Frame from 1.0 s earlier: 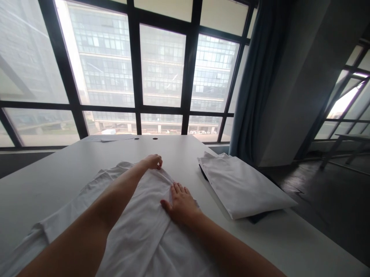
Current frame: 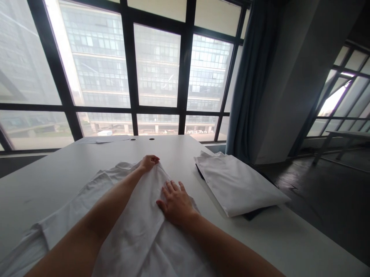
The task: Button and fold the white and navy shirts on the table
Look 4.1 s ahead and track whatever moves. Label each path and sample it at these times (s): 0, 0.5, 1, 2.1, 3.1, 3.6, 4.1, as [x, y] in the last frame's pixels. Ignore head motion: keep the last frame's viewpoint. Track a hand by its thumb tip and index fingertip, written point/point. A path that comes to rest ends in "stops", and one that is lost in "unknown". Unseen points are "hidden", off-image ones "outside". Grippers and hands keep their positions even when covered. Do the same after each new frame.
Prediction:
white long-sleeved shirt: [136, 209] [134, 210] [133, 216] [135, 199] [136, 189] [133, 192] [146, 195]
left hand: [158, 162]/[159, 160] [164, 171]/[166, 170] [162, 175]/[164, 168] [113, 180]/[110, 175] [83, 196]/[79, 191] [60, 226]/[55, 227] [117, 225]/[121, 228]
right hand: [156, 200]/[162, 187] [157, 200]/[168, 186] [157, 202]/[167, 185] [160, 174]/[164, 166] [180, 182]/[188, 179] unknown

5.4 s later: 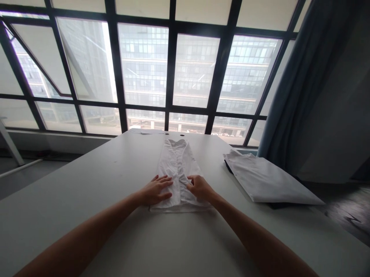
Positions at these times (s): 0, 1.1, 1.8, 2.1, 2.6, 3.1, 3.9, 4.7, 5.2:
white long-sleeved shirt: [178, 171] [178, 171] [177, 198] [176, 200] [176, 195] [176, 192] [177, 187] [173, 191] [173, 190]
left hand: [172, 195]/[175, 183] [176, 199]/[179, 185] [175, 193]/[176, 193] [177, 198]/[185, 190] [182, 194]/[179, 193] [181, 193]/[178, 193] [181, 193]/[178, 192] [170, 162]/[171, 160] [167, 160]/[166, 156]
right hand: [189, 185]/[184, 180] [188, 189]/[187, 178] [184, 199]/[182, 193] [185, 193]/[180, 187] [184, 169]/[180, 165] [185, 159]/[181, 157] [184, 154]/[187, 151] [176, 165]/[179, 161] [173, 172]/[177, 166]

